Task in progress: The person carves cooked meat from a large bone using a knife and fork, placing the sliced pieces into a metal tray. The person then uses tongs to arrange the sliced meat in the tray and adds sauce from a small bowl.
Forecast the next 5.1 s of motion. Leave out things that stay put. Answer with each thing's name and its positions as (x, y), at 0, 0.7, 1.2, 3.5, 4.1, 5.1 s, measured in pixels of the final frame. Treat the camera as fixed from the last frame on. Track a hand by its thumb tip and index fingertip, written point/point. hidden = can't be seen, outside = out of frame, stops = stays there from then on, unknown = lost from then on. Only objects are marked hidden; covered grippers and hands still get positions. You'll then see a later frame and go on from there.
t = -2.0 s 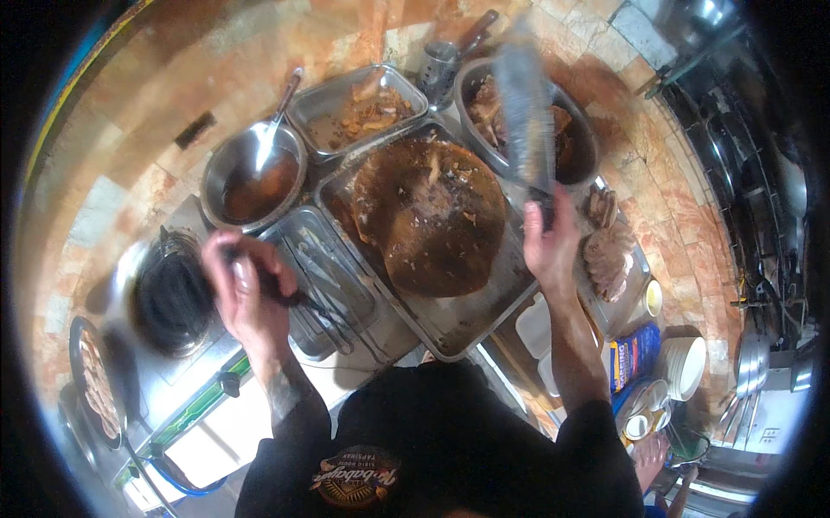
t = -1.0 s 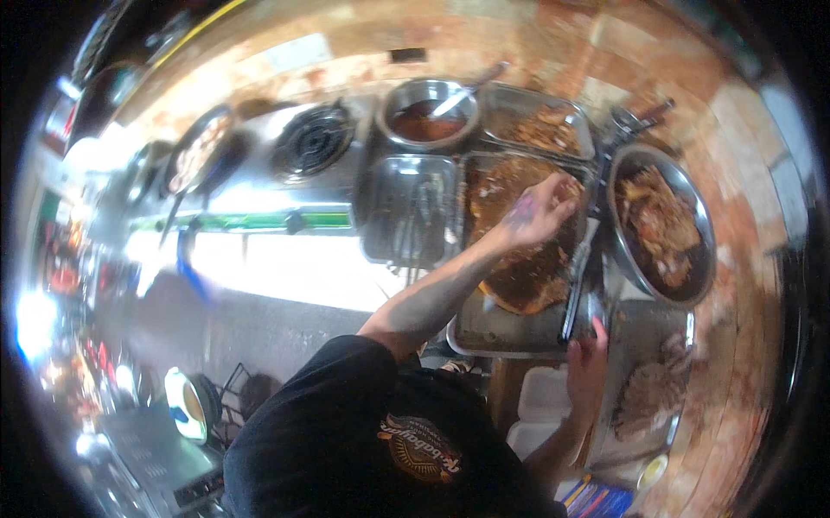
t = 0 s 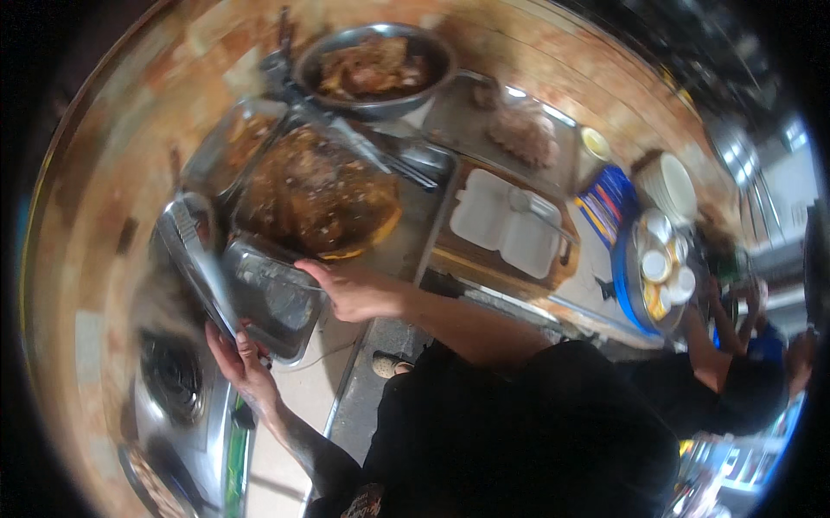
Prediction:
metal tongs: (207, 275) (467, 127) (429, 124) (485, 149) (507, 148) (471, 106)
metal tongs: (279, 265) (566, 141) (580, 126) (590, 162) (591, 172) (543, 103)
left hand: (237, 334)/(208, 318) (447, 137)/(442, 124) (408, 126)/(407, 121) (461, 145)/(475, 132) (485, 149)/(497, 137) (457, 115)/(448, 104)
right hand: (341, 299)/(313, 267) (594, 179)/(585, 158) (608, 154)/(593, 135) (615, 197)/(604, 180) (625, 215)/(614, 194) (568, 134)/(560, 121)

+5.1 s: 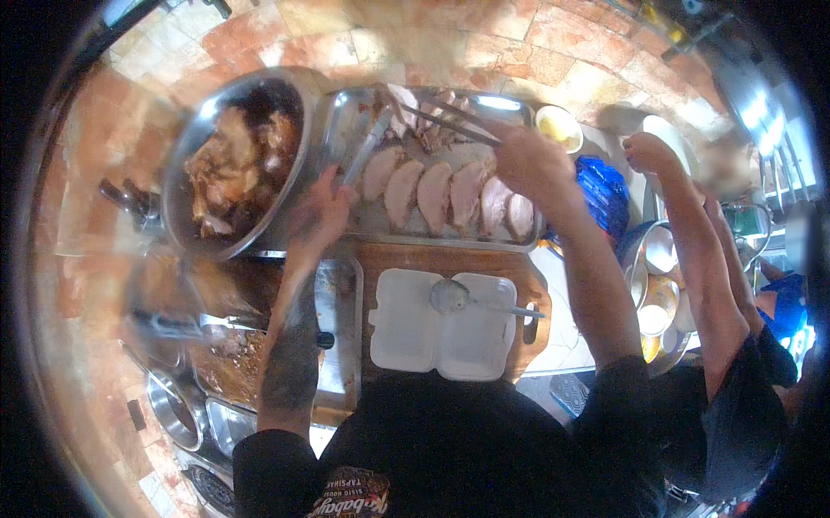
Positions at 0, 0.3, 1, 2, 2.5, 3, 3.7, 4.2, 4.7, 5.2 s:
metal tongs: (363, 153) (386, 147) (347, 163) (339, 177) (352, 148) (380, 127) (414, 132) (433, 137) (444, 142) (410, 149)
metal tongs: (454, 124) (460, 120) (507, 143) (463, 130) (480, 125) (471, 125) (536, 118) (552, 135) (580, 148) (501, 224)
left hand: (343, 186)/(332, 166) (366, 191)/(359, 177) (339, 182)/(332, 163) (320, 200)/(317, 174) (337, 165)/(335, 148) (352, 145)/(356, 128) (395, 152)/(395, 132) (398, 160)/(395, 144) (420, 162)/(425, 136) (377, 179)/(380, 148)
right hand: (509, 153)/(494, 129) (498, 148)/(499, 142) (533, 165)/(528, 160) (510, 132)/(501, 130) (521, 129)/(509, 122) (523, 146)/(520, 137) (577, 126)/(569, 113) (602, 151)/(594, 135) (610, 171)/(603, 158) (548, 261)/(540, 239)

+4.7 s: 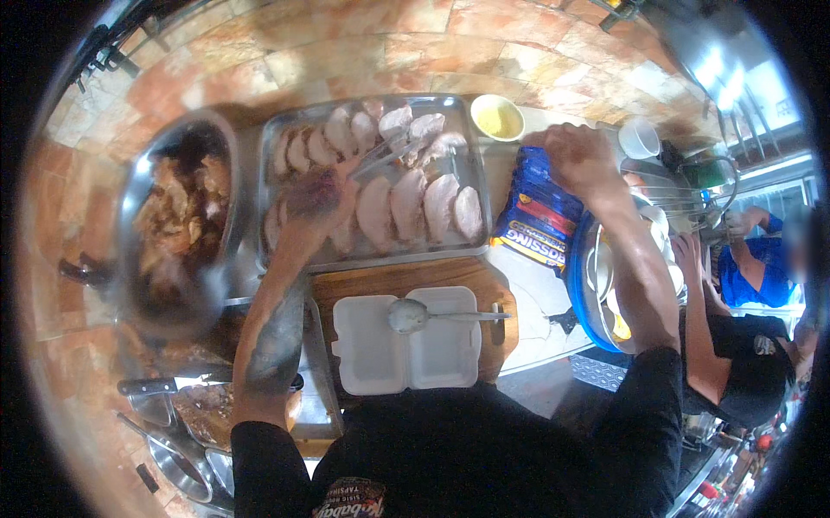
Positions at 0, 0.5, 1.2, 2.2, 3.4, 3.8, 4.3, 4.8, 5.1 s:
metal tongs: (373, 158) (341, 171) (290, 244) (273, 254) (319, 253) (336, 249) (370, 247) (360, 278) (385, 232)
metal tongs: (516, 142) (444, 236) (433, 228) stops
left hand: (352, 185)/(353, 156) (313, 209)/(311, 176) (274, 303)/(261, 266) (265, 293)/(252, 264) (298, 308)/(292, 273) (316, 294)/(313, 261) (334, 298)/(335, 259) (316, 322)/(324, 286) (337, 279)/(345, 245)
right hand: (556, 156)/(548, 143) (505, 259)/(492, 238) (490, 130)/(486, 118) (273, 92)/(279, 89) (372, 89)/(373, 87) (435, 91)/(430, 89) (476, 193)/(470, 184) (492, 122)/(484, 108) (492, 120)/(487, 111)

